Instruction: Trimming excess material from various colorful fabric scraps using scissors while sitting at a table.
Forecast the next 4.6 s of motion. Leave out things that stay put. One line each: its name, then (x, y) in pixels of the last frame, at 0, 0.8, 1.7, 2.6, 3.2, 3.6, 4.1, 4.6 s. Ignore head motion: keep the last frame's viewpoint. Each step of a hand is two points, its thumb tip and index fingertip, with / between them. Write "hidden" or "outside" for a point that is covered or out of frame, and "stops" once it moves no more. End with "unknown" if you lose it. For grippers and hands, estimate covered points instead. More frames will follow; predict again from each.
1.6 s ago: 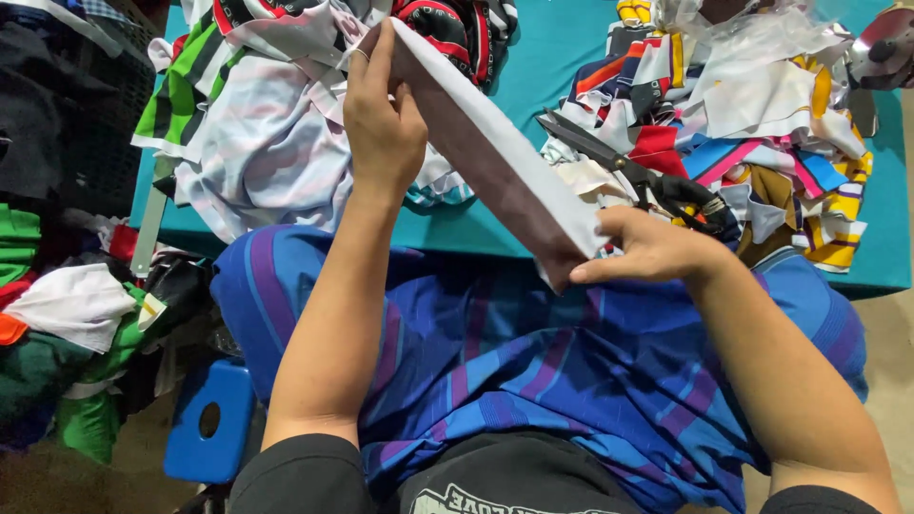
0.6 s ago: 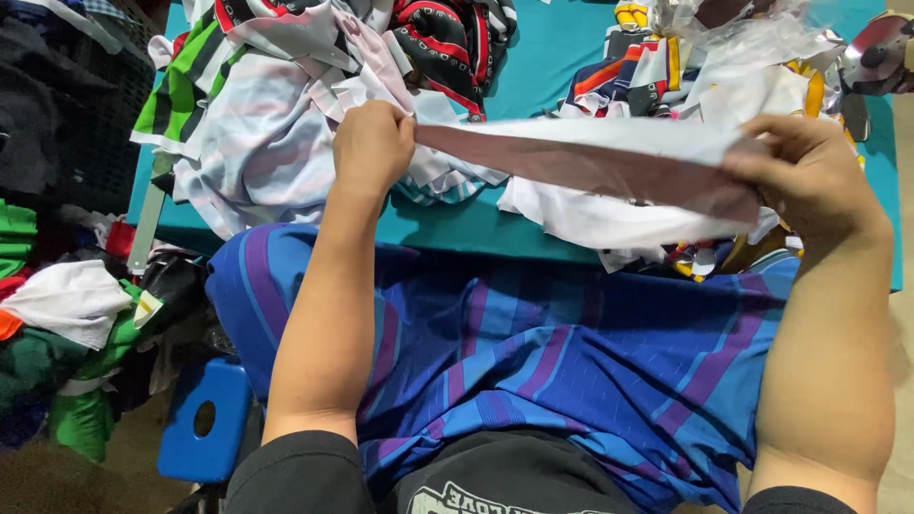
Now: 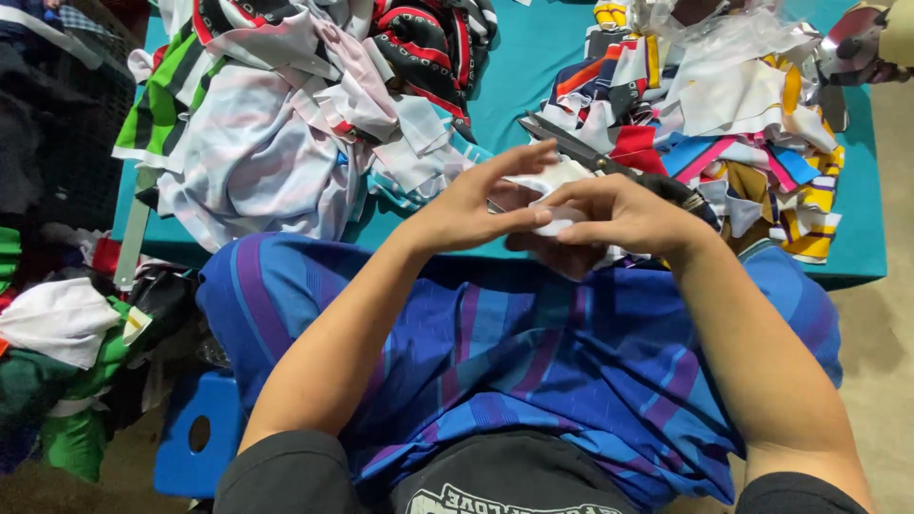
brown and white fabric strip: (560, 228) (602, 184) (482, 152) (548, 196) (566, 207) (513, 195) (504, 195) (535, 237)
left hand: (552, 219)/(556, 142) (554, 233)/(568, 227) (345, 56)/(342, 95) (428, 198)/(443, 202) (562, 217)/(580, 218) (474, 102)/(504, 109) (489, 128)/(493, 140) (532, 216)/(523, 215)
right hand: (558, 232)/(539, 214) (679, 118)/(659, 110) (614, 227)/(608, 230) (639, 148)/(631, 146) (607, 234)/(573, 182) (583, 286)/(535, 282) (553, 246)/(551, 242) (576, 296)/(558, 294)

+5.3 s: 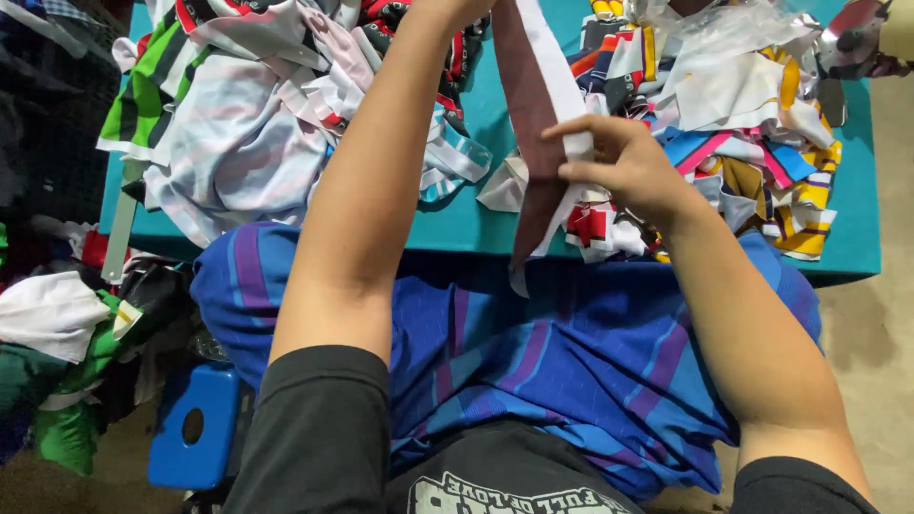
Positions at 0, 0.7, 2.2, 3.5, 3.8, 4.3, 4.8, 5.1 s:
brown and white fabric strip: (540, 100) (546, 128) (482, 89) (495, 95) (496, 93) (477, 83) stops
large black scissors with cloth-wrapped handle: (607, 161) (607, 161) (607, 161) (667, 80) (633, 97) (570, 119) (551, 116) (498, 114)
left hand: (529, 43)/(531, 64) (546, 223)/(541, 225) (527, 171)/(497, 119) (503, 182)/(534, 149) (496, 180)/(517, 159) (559, 188)/(544, 182) (538, 188)/(548, 147) (515, 146)/(524, 119)
right hand: (558, 173)/(545, 139) (575, 114)/(569, 75) (550, 87)/(560, 41) (648, 82)/(663, 66) (622, 100)/(625, 90) (566, 104)/(560, 101) (557, 96)/(541, 112) (525, 142)/(524, 148)

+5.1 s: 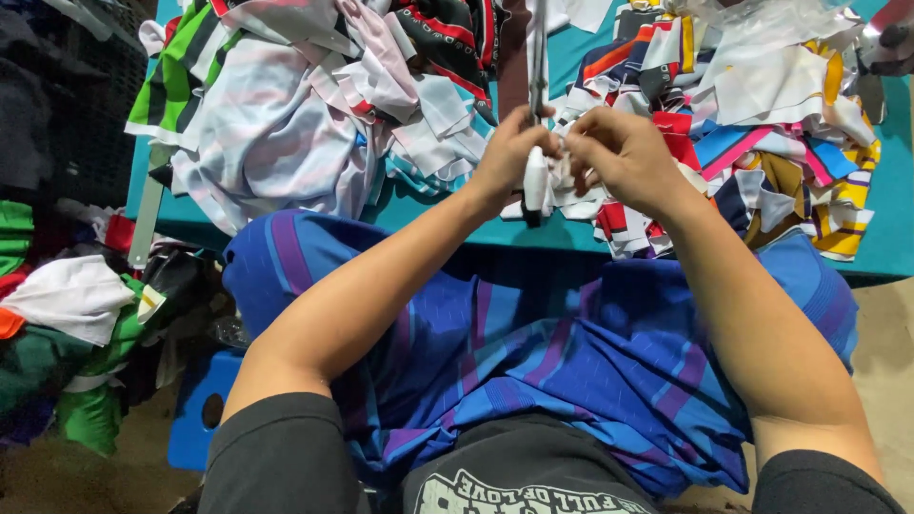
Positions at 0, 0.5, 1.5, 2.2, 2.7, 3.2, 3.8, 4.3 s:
brown and white fabric strip: (516, 74) (516, 74) (527, 98) (535, 96) (539, 100) (534, 101) (536, 85) (542, 84)
large black scissors with cloth-wrapped handle: (536, 107) (518, 108) (630, 124) (671, 133) (640, 147) (620, 148) (620, 182) (540, 186)
left hand: (551, 140)/(559, 112) (535, 127)/(538, 102) (529, 132)/(504, 149) (532, 160)/(522, 158) (526, 181)/(552, 178) (527, 197)/(546, 200) (545, 164)/(559, 168) (565, 150)/(563, 189)
right hand: (565, 137)/(562, 143) (540, 180)/(539, 145) (643, 184)/(606, 166) (720, 177)/(636, 147) (659, 165)/(608, 166) (615, 166)/(598, 148) (600, 232)/(600, 176) (529, 255)/(552, 189)

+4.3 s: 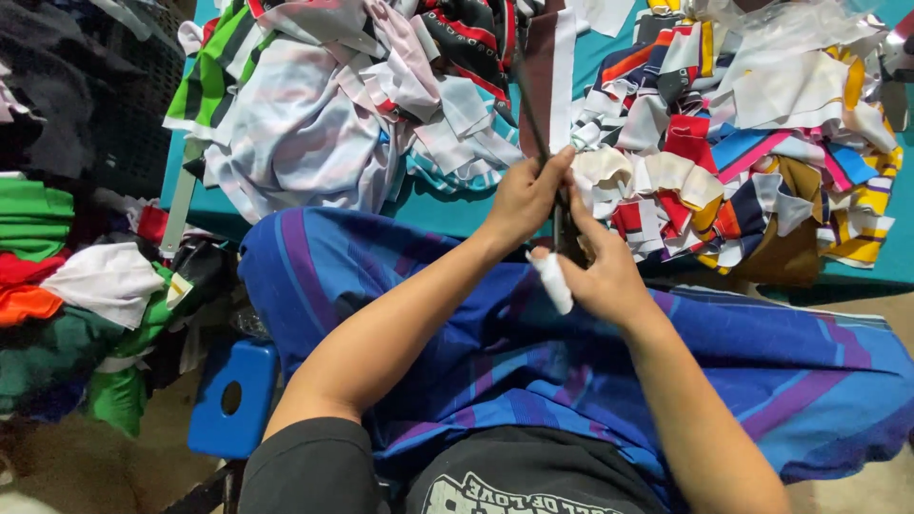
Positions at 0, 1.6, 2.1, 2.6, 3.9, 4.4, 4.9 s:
brown and white fabric strip: (548, 86) (548, 86) (548, 86) (548, 86) (562, 108) stops
large black scissors with cloth-wrapped handle: (551, 186) (530, 172) (522, 167) (542, 169) (648, 199) (657, 195) (644, 181)
left hand: (576, 152)/(574, 190) (548, 146)/(543, 181) (543, 142)/(538, 178) (561, 138)/(560, 176) (580, 178)/(587, 168) (552, 162)/(587, 150) (594, 189)/(613, 154)
right hand: (539, 252)/(562, 189) (863, 229)/(899, 219) (620, 302)/(612, 288) (577, 225)/(571, 194) (652, 245)/(633, 239) (630, 231)/(632, 189) (603, 190)/(629, 167)

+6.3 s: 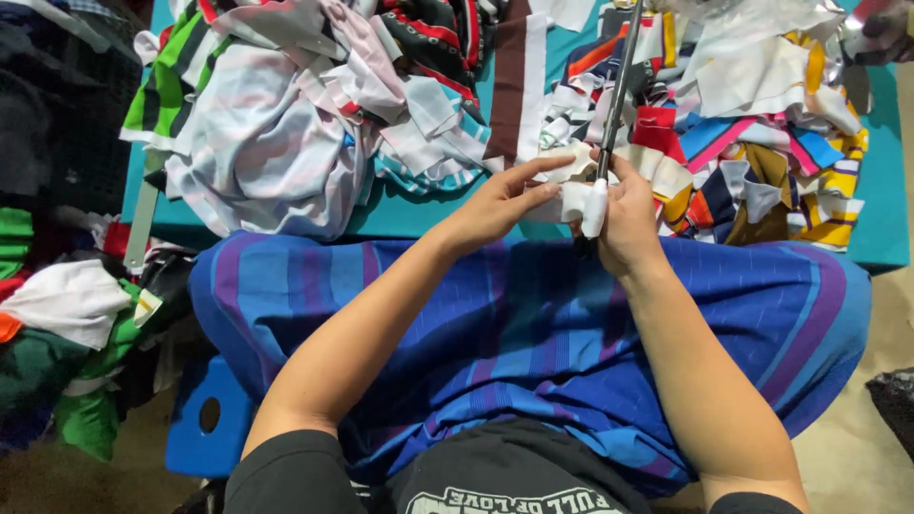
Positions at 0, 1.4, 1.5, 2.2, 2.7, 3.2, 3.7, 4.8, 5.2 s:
large black scissors with cloth-wrapped handle: (604, 157) (603, 173) (609, 177) (579, 208) (555, 220) (545, 239) (527, 247) stops
left hand: (558, 181)/(578, 155) (522, 165)/(538, 138) (520, 162)/(539, 130) (500, 122)/(526, 86) (497, 121)/(519, 93) (487, 93)/(491, 66) (494, 122)/(490, 72) (492, 120)/(501, 89) (471, 111)/(494, 84)
right hand: (575, 180)/(589, 150) (591, 195)/(582, 173) (599, 205)/(589, 179) (596, 244)/(561, 218) (567, 264)/(538, 234) (558, 288)/(527, 250) (546, 293)/(512, 256) stops

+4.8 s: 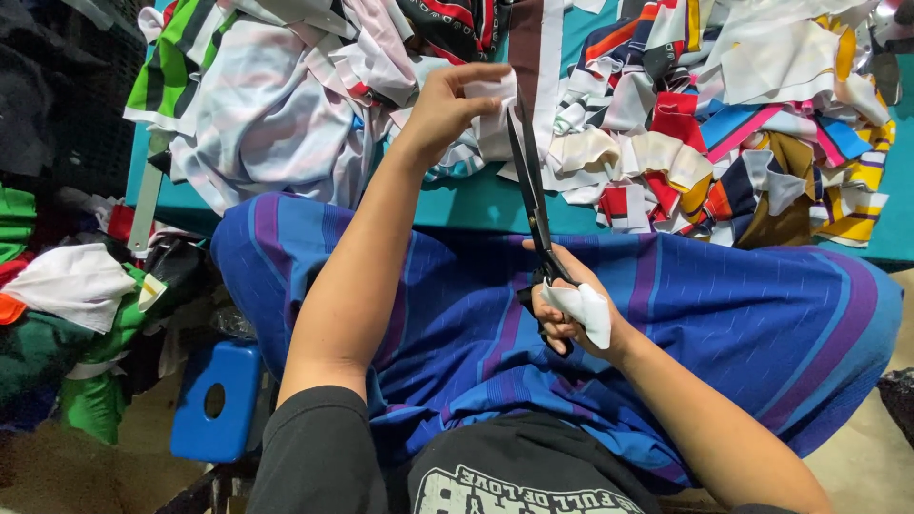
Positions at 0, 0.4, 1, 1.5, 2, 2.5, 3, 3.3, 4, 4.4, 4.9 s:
large black scissors with cloth-wrapped handle: (540, 233) (540, 234) (538, 235) (542, 229) (548, 228) (555, 223) stops
left hand: (501, 106)/(511, 73) (480, 96)/(503, 69) (510, 110)/(502, 53) (516, 120)/(512, 64) (524, 134)/(519, 61) (541, 144)/(529, 66) (533, 122)/(533, 65) (529, 121)/(527, 66) (536, 146)/(533, 66) (531, 123)/(534, 67) (539, 150)/(536, 64)
right hand: (558, 282)/(521, 245) (555, 282)/(520, 245) (556, 285)/(519, 249) (556, 278)/(521, 243) (547, 276)/(529, 239) (549, 274)/(537, 238) (541, 272)/(536, 237) stops

